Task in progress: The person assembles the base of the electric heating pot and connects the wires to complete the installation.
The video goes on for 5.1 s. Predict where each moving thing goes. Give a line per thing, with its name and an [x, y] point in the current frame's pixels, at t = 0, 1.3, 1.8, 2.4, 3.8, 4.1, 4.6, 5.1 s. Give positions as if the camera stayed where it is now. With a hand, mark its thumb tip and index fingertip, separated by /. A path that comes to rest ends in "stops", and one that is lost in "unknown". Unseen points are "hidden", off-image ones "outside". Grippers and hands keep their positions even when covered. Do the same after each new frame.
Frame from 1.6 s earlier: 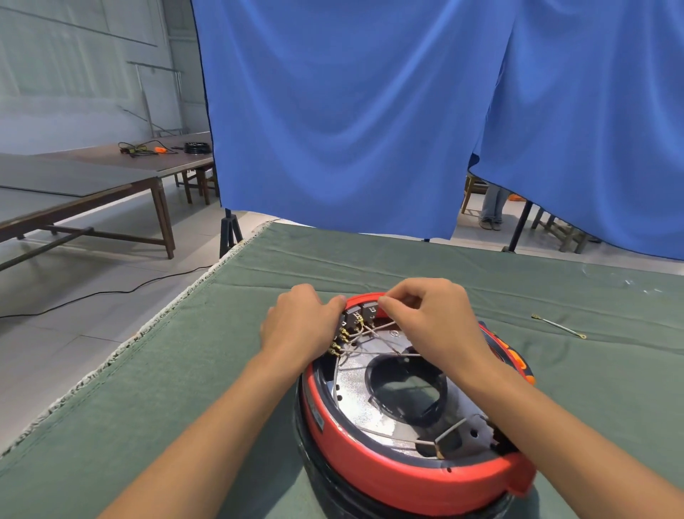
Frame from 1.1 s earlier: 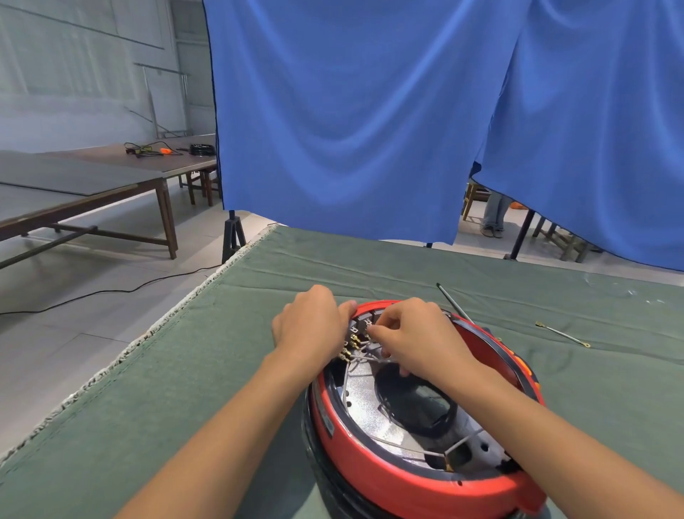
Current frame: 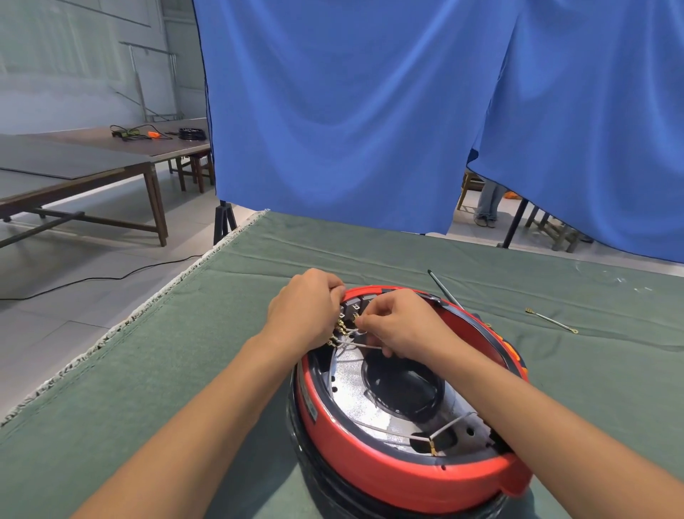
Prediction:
red and black electric pot base: [408, 409] [412, 402] [425, 386] [436, 361] [436, 380] [437, 380] [458, 392] [458, 392]
short white wire with brass terminals: [552, 320] [552, 320] [552, 320] hidden [514, 277] [495, 263] [457, 286] [455, 300]
left hand: [341, 282]/[346, 301] [348, 305]/[350, 305] [392, 285]/[383, 296] [430, 275]/[426, 274] [427, 295]/[429, 281] [427, 295]/[427, 281] [443, 281]/[458, 278] [447, 280]/[450, 295]
right hand: [354, 317]/[361, 333] [369, 315]/[368, 328] [487, 297]/[477, 302] [538, 310]/[533, 308] [516, 280]/[515, 285] [491, 264]/[490, 280] [457, 287]/[454, 306] [449, 294]/[453, 296]

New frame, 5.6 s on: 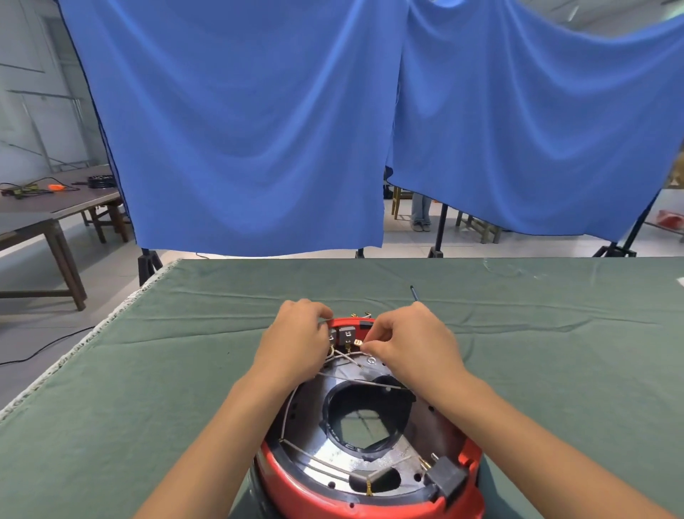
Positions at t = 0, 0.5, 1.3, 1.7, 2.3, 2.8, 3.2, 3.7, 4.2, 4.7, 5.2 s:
red and black electric pot base: [367, 426] [371, 425] [371, 430] [371, 430] [371, 429] [372, 431] [371, 431] [373, 429] [367, 423] [305, 439] [314, 420]
short white wire with brass terminals: [360, 345] [343, 352] [342, 350] [338, 349] [337, 351] [332, 352] [325, 353] [308, 360] [286, 368] stops
left hand: [321, 317]/[334, 311] [322, 322]/[341, 311] [324, 322]/[342, 311] [323, 323]/[342, 310] [325, 323]/[342, 312] [324, 323]/[342, 312] [325, 322]/[342, 312] [323, 323]/[333, 319] [323, 327]/[333, 325] [285, 341]/[299, 329] [278, 330]/[279, 328]
right hand: [358, 336]/[362, 342] [362, 341]/[358, 350] [366, 331]/[364, 341] [362, 329]/[360, 339] [361, 335]/[359, 346] [366, 335]/[363, 350] [362, 331]/[362, 345] [354, 331]/[358, 340] [373, 309]/[370, 313] [343, 324]/[372, 353] [349, 321]/[346, 321]

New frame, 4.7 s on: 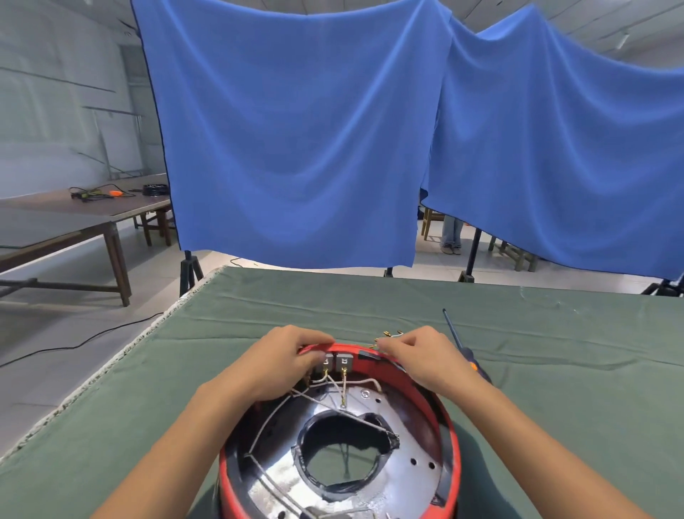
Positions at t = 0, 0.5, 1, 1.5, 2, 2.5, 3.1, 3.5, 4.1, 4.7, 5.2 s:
red and black electric pot base: [340, 445] [348, 428] [348, 431] [370, 430] [370, 430] [370, 430] [370, 430] [370, 430] [371, 439] stops
branched white wire with ring terminal: [392, 334] [392, 333] [392, 333] [361, 313] [359, 316] [363, 326] [366, 336] [371, 357] [369, 376] [367, 368] [366, 369]
left hand: [324, 351]/[337, 341] [318, 339]/[318, 338] [318, 339]/[317, 338] [336, 319]/[347, 311] [345, 297]/[355, 307] [350, 315]/[352, 327] [342, 317]/[348, 322] [350, 322]/[354, 330] [322, 335]/[339, 331] [328, 340]/[346, 327] [328, 347]/[357, 331]
right hand: [379, 340]/[406, 371] [382, 338]/[378, 338] [398, 339]/[399, 343] [361, 317]/[371, 323] [362, 301]/[366, 320] [367, 317]/[372, 334] [362, 327]/[359, 346] [361, 338]/[363, 347] [355, 359]/[363, 368] [357, 360]/[375, 360] [358, 360]/[378, 359]

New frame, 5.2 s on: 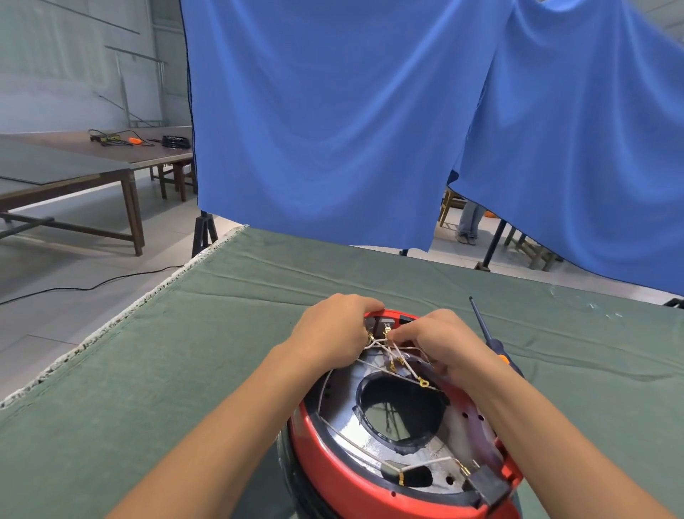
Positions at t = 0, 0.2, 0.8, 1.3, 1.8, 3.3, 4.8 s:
branched white wire with ring terminal: [395, 348] [398, 346] [397, 341] [386, 341] [366, 347] stops
left hand: [358, 321]/[389, 308] [358, 321]/[389, 307] [359, 316]/[383, 302] [340, 310]/[362, 315] [365, 312]/[361, 323] [354, 314]/[361, 322] [354, 311]/[356, 321]
right hand: [388, 338]/[412, 340] [389, 339]/[412, 341] [385, 332]/[397, 335] [382, 306]/[382, 314] [371, 323]/[374, 331] [376, 318]/[382, 324] [382, 317]/[385, 319]

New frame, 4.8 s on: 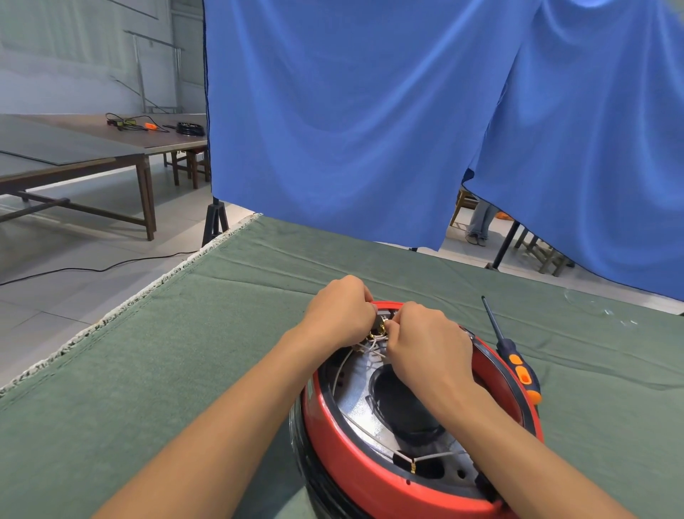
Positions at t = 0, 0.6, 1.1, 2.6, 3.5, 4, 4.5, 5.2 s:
left hand: [369, 302]/[370, 312] [355, 310]/[368, 321] [343, 296]/[356, 307] [364, 293]/[343, 321] [365, 292]/[347, 325] [366, 294]/[350, 327] [365, 293]/[349, 328] [363, 294]/[350, 322]
right hand: [396, 309]/[399, 312] [394, 310]/[399, 326] [377, 310]/[372, 312] [382, 318]/[390, 319] [384, 314]/[387, 314] [383, 316]/[377, 323] [376, 314]/[376, 324] [369, 312]/[378, 330]

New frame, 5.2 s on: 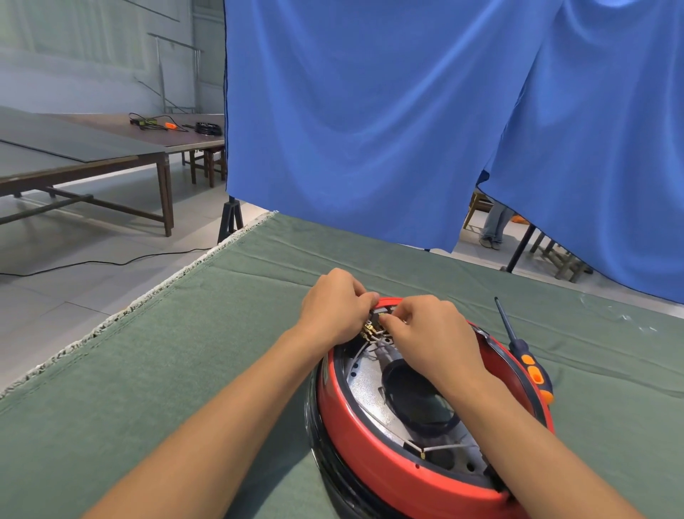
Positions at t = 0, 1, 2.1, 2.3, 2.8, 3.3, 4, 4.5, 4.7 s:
red and black electric pot base: [430, 410] [428, 410] [425, 408] [426, 409] [460, 425] [483, 426] [486, 434] [434, 355] [414, 316]
left hand: [377, 289]/[363, 316] [375, 289]/[364, 314] [368, 292]/[354, 313] [372, 288]/[346, 313] [397, 301]/[377, 330] [348, 316]/[357, 305] [432, 366]/[400, 358] [349, 301]/[345, 310] [343, 277]/[336, 285]
right hand: [382, 307]/[391, 325] [374, 321]/[376, 329] [400, 304]/[398, 307] [409, 307]/[406, 288] [419, 311]/[423, 303] [447, 314]/[448, 304] [522, 318]/[498, 321] [533, 287]/[520, 307] [488, 274]/[483, 293]

